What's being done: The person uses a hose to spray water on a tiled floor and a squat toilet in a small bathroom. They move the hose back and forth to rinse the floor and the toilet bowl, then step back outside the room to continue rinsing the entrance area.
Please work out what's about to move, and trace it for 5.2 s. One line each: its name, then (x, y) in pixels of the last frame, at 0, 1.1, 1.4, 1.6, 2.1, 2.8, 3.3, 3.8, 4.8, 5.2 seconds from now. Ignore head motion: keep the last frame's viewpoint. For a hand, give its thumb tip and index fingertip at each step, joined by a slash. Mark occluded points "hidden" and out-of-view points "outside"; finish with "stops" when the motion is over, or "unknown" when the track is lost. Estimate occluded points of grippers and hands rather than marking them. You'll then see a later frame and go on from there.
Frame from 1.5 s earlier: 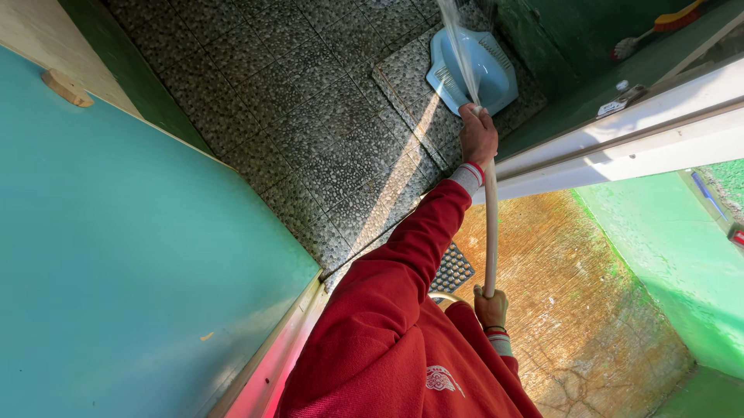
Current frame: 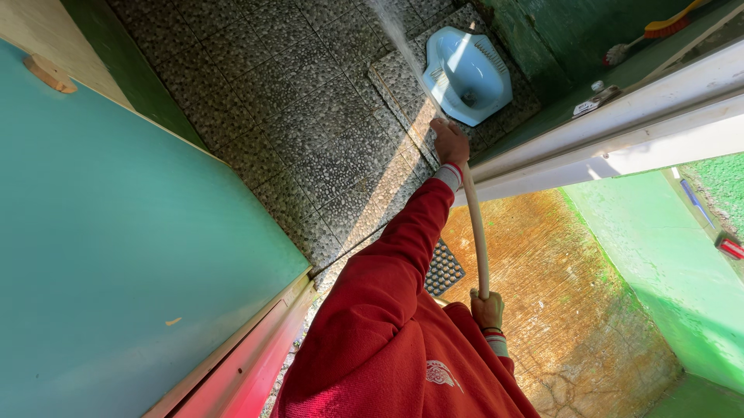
beige water hose: (478, 226) (459, 274) (473, 306) (468, 303) (444, 311) (422, 243) (387, 185) (389, 169) (322, 75) (316, 75)
left hand: (452, 121)/(443, 120) (380, 226)/(371, 232) (406, 257)/(398, 261) (397, 277)/(388, 281) (347, 298)/(335, 292) (313, 244)/(313, 242) (341, 128)/(345, 144) (354, 109)/(364, 124) (335, 77)/(337, 90) (325, 83)/(325, 91)
right hand: (470, 286)/(477, 299) (502, 315)/(508, 321) (521, 355)/(528, 363) (518, 364)/(526, 368) (486, 345)/(490, 343) (459, 282)/(468, 284) (417, 241)/(426, 248) (411, 225)/(417, 224) (316, 30)/(313, 37) (305, 45)/(302, 46)

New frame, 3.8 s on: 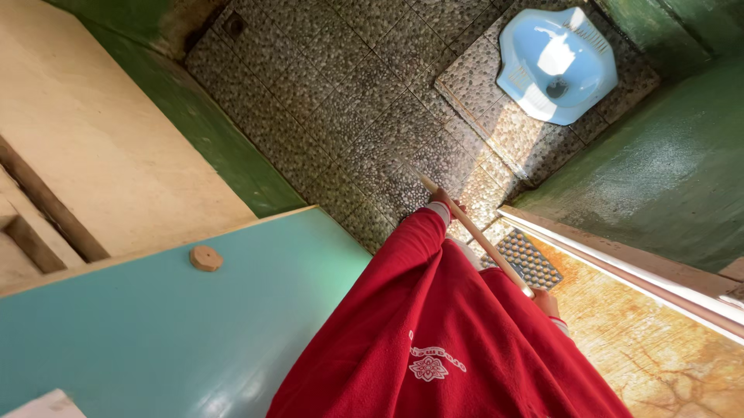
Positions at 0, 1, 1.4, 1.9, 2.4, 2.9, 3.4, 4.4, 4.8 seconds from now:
beige water hose: (482, 242) (405, 165) (398, 164) (390, 163) (434, 181) (533, 132) (559, 119) (567, 102) (570, 101)
left hand: (438, 182)/(449, 191) (419, 170)/(422, 178) (410, 176)/(410, 179) (408, 177)/(408, 170) (439, 192)/(444, 187) (397, 122)/(401, 121) (381, 109)/(384, 110) (389, 118)/(391, 113) (391, 122)/(392, 117)
right hand: (513, 303)/(518, 296) (393, 121)/(389, 125) (383, 131)/(379, 129) (386, 162)/(390, 160) (444, 153)/(442, 157) (531, 127)/(526, 136) (559, 116)/(553, 128) (568, 101)/(558, 111) (571, 99)/(561, 111)

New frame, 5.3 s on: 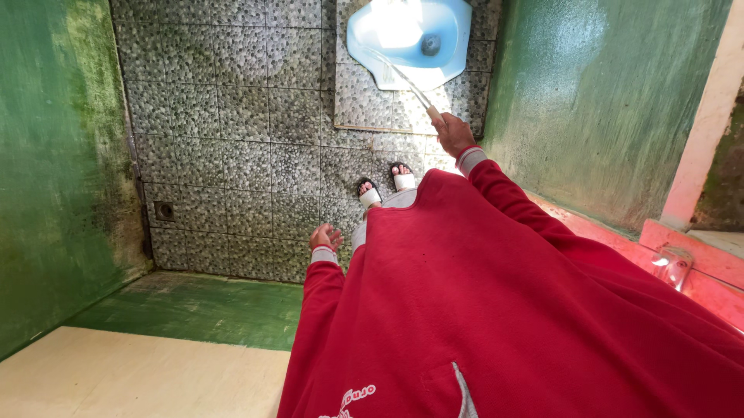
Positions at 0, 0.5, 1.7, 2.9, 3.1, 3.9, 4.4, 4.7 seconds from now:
beige water hose: (436, 116) (437, 116) (444, 110) (477, 93) (495, 86) (525, 89) (515, 99) (512, 101)
left hand: (327, 220)/(327, 216) (329, 179)/(326, 175) (330, 181)/(328, 177) (330, 186)/(329, 182) (331, 187)/(330, 182) (329, 195)/(329, 190) stops
right hand: (434, 118)/(436, 126) (435, 118)/(437, 125) (443, 111)/(442, 117) (475, 92)/(473, 103) (493, 84)/(490, 96) (525, 81)/(531, 95) (515, 90)/(524, 105) (512, 92)/(519, 108)

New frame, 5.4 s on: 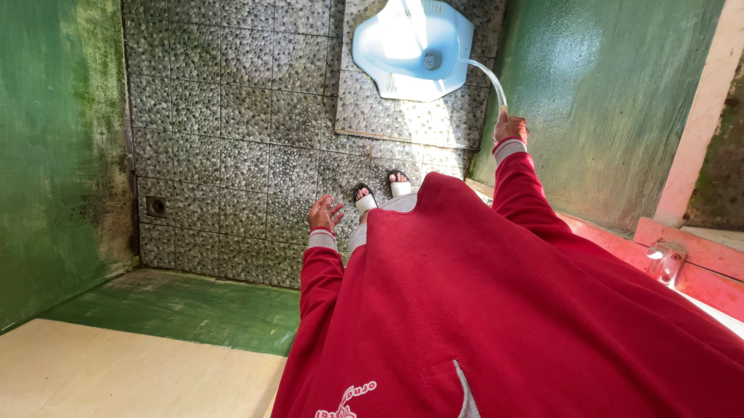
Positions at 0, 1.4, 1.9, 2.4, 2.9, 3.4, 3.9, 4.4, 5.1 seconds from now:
beige water hose: (503, 114) (465, 120) (457, 121) (469, 173) (478, 207) (513, 282) (498, 324) (502, 369) (467, 380)
left hand: (329, 194)/(329, 190) (331, 191)/(331, 188) (337, 186)/(339, 182) (470, 214)/(477, 210) (491, 249)/(496, 249) (525, 321)/(523, 321) (506, 367)/(496, 365) (390, 285)/(398, 281) (385, 277)/(395, 272)
right hand: (502, 105)/(508, 122) (464, 119)/(461, 130) (459, 120)/(457, 125) (465, 131)/(467, 122) (480, 157)/(485, 146) (519, 216)/(514, 208) (505, 279)/(499, 274) (511, 317)/(505, 317) (459, 324)/(452, 322)

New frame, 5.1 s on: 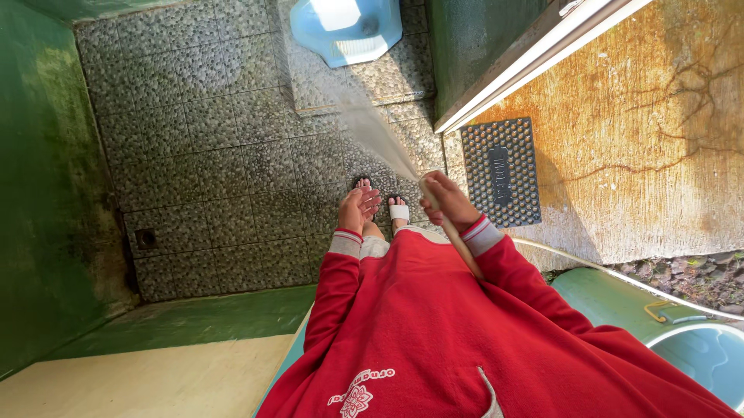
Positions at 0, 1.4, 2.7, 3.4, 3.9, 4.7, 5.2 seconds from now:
beige water hose: (455, 238) (465, 229) (470, 230) (472, 235) (450, 240) (440, 243) (459, 235)
left hand: (359, 191)/(368, 188) (367, 182)/(377, 180) (363, 182)/(372, 182) (364, 185)/(374, 184) (359, 186)/(370, 185) (346, 161)/(351, 153) (302, 172)/(297, 160)
right hand: (428, 181)/(422, 183) (447, 171)/(440, 173) (456, 167)/(450, 171) (458, 171)/(453, 175) (421, 187)/(416, 191) (405, 197)/(398, 202) (438, 179)/(432, 182)

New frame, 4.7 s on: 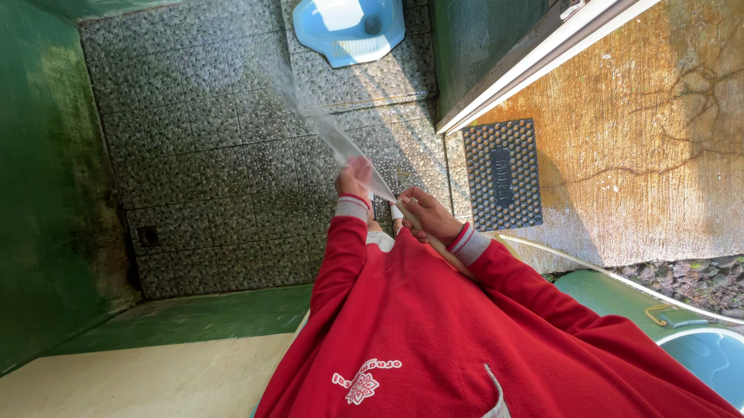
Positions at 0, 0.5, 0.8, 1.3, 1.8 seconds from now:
beige water hose: (439, 245) (458, 237) (473, 232) (469, 232) (466, 237)
left hand: (347, 162)/(353, 154) (303, 172)/(298, 160) (332, 183)/(333, 176) (359, 174)/(363, 167) (356, 182)/(359, 176)
right hand: (405, 198)/(398, 204) (439, 181)/(432, 184) (461, 168)/(454, 171) (457, 169)/(451, 173) (453, 174)/(447, 179)

